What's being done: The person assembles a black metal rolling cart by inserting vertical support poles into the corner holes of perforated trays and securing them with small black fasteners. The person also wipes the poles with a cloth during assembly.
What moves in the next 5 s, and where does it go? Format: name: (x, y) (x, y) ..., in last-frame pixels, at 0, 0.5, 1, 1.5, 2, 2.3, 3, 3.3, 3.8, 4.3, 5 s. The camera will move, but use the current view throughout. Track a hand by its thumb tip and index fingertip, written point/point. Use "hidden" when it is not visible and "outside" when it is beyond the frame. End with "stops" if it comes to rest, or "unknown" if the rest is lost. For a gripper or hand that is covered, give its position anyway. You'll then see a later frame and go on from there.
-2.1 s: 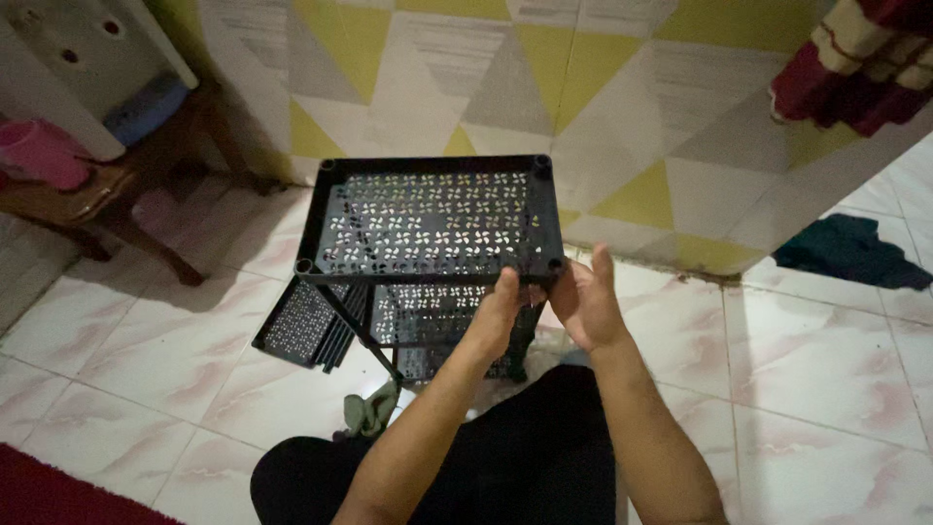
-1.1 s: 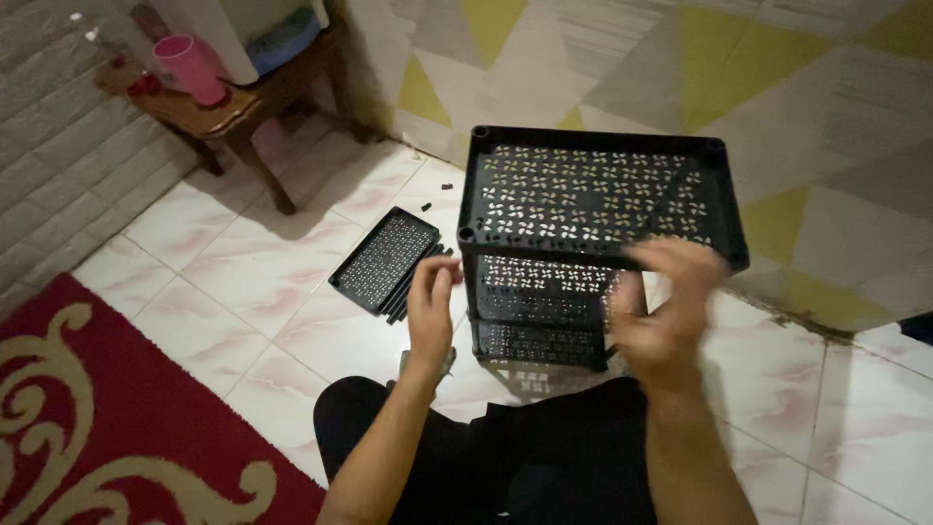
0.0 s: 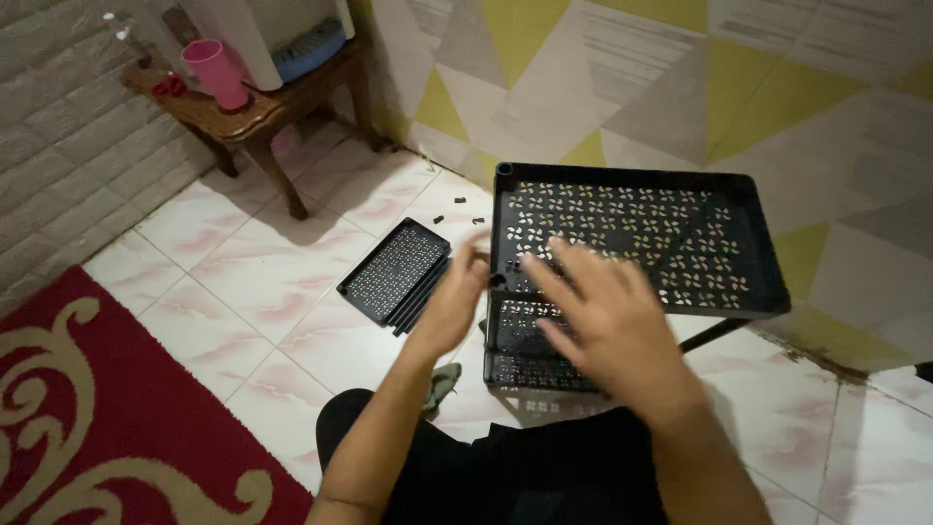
left hand: (482, 258)/(493, 234) (579, 243)/(522, 264) (577, 246)/(517, 259) (555, 224)/(504, 252) (448, 233)/(451, 226) (484, 252)/(517, 241) (472, 243)/(514, 229) (440, 232)/(497, 212) (507, 257)/(528, 247) (510, 263)/(529, 240) (418, 219)/(420, 160)
right hand: (544, 321)/(530, 259) (579, 316)/(565, 256) (581, 317)/(566, 258) (581, 322)/(566, 259) (553, 353)/(553, 339) (552, 318)/(528, 350) (570, 277)/(531, 262) (589, 267)/(539, 246) (543, 268)/(525, 258) (553, 272)/(538, 254) (550, 352)/(538, 342)

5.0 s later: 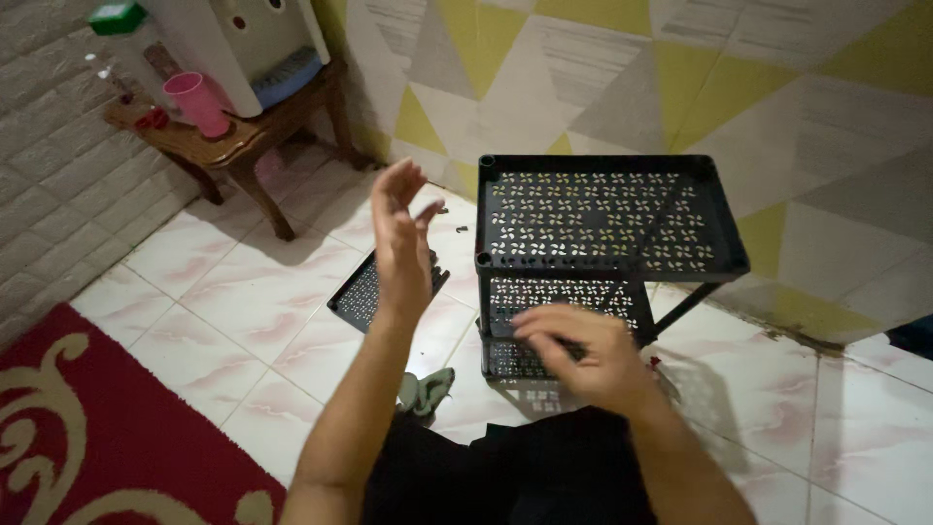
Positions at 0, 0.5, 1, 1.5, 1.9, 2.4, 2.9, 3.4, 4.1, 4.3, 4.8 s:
black tiered rolling cart: (595, 254) (587, 251) (598, 255) (603, 252) (602, 246) (581, 256) (571, 253) (568, 230) (544, 246) (535, 243) (549, 238)
left hand: (406, 219)/(405, 167) (544, 221)/(511, 235) (519, 199)/(473, 226) (528, 223)/(497, 243) (462, 205)/(451, 229) (430, 248)/(478, 271) (442, 223)/(466, 238) (518, 289)/(520, 273) (495, 319)/(495, 300) (469, 293)/(469, 275) (446, 264)/(433, 240)
right hand: (538, 338)/(527, 330) (557, 264)/(556, 225) (567, 270)/(568, 229) (568, 271)/(570, 232) (645, 254)/(641, 229) (761, 276)/(687, 270) (700, 275)/(674, 277) (591, 290)/(571, 274) (645, 296)/(602, 296) (606, 309)/(570, 307) (581, 298)/(569, 287)

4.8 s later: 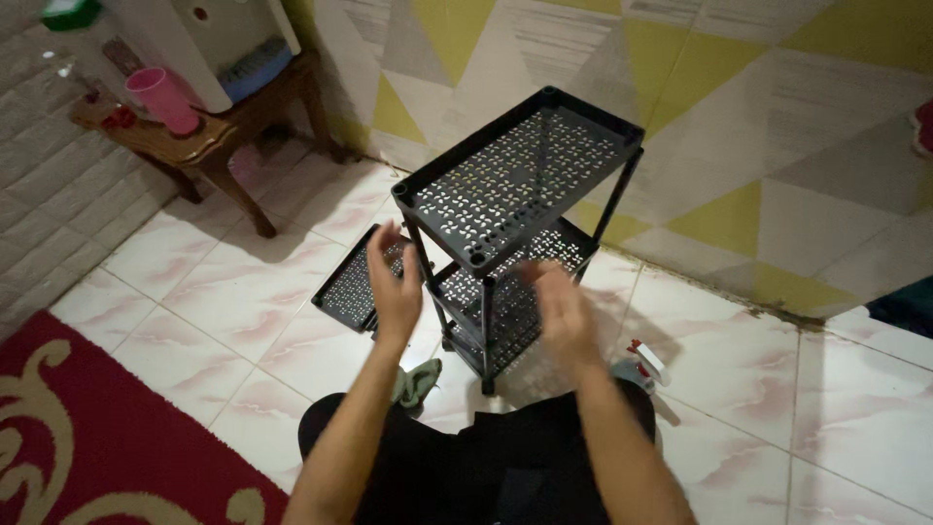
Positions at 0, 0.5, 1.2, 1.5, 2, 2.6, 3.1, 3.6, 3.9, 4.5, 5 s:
black tiered rolling cart: (515, 219) (509, 219) (496, 247) (498, 240) (503, 237) (489, 243) (487, 248) (494, 235) (493, 244) (501, 243) (506, 234)
left hand: (412, 249)/(398, 226) (474, 324)/(476, 311) (437, 284)/(416, 266) (602, 299)/(618, 248) (598, 295)/(619, 253) (559, 274)/(568, 309) (578, 294)/(578, 314) (542, 247)/(582, 271) (572, 277)/(587, 302) (559, 265)/(586, 286) (555, 241)/(582, 254)
right hand: (547, 278)/(537, 267) (657, 168)/(623, 173) (606, 303)/(590, 290) (603, 296)/(592, 284) (598, 295)/(587, 293) (604, 268)/(572, 294) (602, 295)/(572, 280) (660, 248)/(574, 254) (607, 275)/(580, 294) (619, 264)/(581, 280) (683, 238)/(674, 236)

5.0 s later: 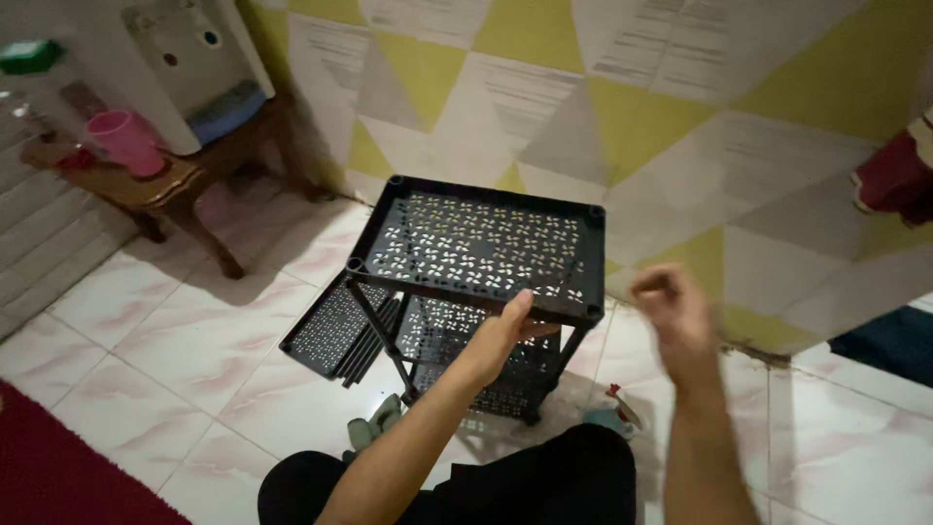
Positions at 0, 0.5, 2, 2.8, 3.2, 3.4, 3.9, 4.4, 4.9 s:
left hand: (526, 294)/(553, 305) (530, 298)/(553, 311) (517, 306)/(530, 334) (549, 306)/(570, 326) (515, 296)/(567, 314) (544, 317)/(567, 337) (470, 277)/(536, 279) (549, 321)/(570, 342) (518, 286)/(565, 298)
right hand: (648, 294)/(639, 290) (594, 269)/(638, 299) (653, 278)/(643, 294) (587, 300)/(559, 310) (607, 295)/(562, 309) (577, 318)/(553, 332) (681, 283)/(570, 290) (600, 317)/(575, 340) (723, 298)/(739, 308)

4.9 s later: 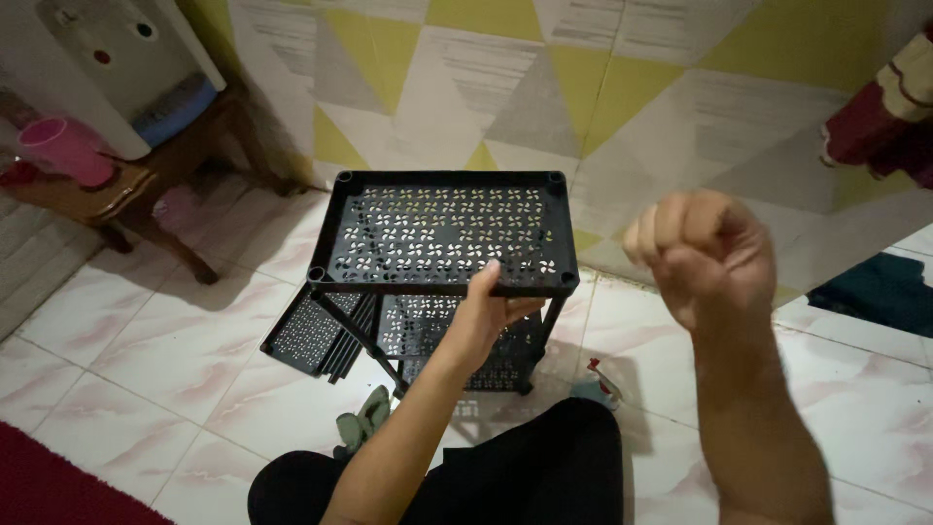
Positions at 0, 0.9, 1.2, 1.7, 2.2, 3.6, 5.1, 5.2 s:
black tiered rolling cart: (449, 268) (456, 271) (461, 273) (466, 279) (479, 292) (488, 293) (498, 284) (496, 284)
left hand: (489, 262)/(539, 271) (511, 280)/(549, 288) (509, 285)/(552, 298) (492, 355)/(506, 342) (354, 337)/(380, 319) (342, 297)/(380, 263) (374, 302)/(402, 270) (351, 299)/(397, 271)
right hand: (690, 260)/(709, 268) (556, 232)/(601, 258) (583, 234)/(629, 259) (544, 303)/(577, 312) (430, 314)/(407, 326) (419, 329)/(404, 305) (422, 298)/(414, 283) (440, 293)/(416, 283)

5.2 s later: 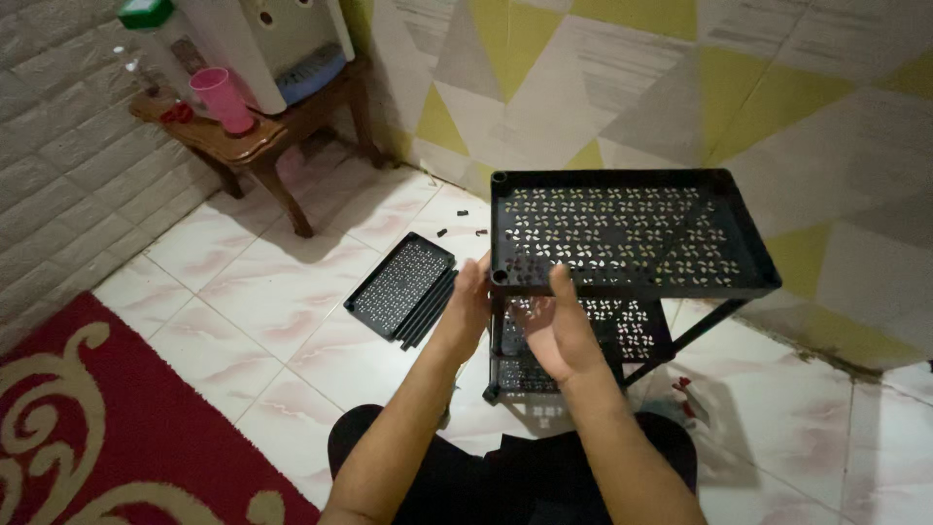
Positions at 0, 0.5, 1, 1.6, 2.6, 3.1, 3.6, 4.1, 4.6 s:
left hand: (472, 261)/(511, 242) (504, 277)/(518, 248) (465, 219)/(423, 251) (578, 233)/(521, 249) (586, 267)/(529, 275) (456, 257)/(476, 246) (507, 264)/(527, 251) (456, 250)/(514, 232) (497, 263)/(516, 237)
right hand: (559, 268)/(528, 257) (545, 279)/(528, 265) (619, 286)/(616, 256) (589, 313)/(605, 241) (591, 310)/(601, 240) (527, 355)/(529, 337) (538, 274)/(519, 265) (588, 258)/(532, 251) (542, 268)/(518, 259)

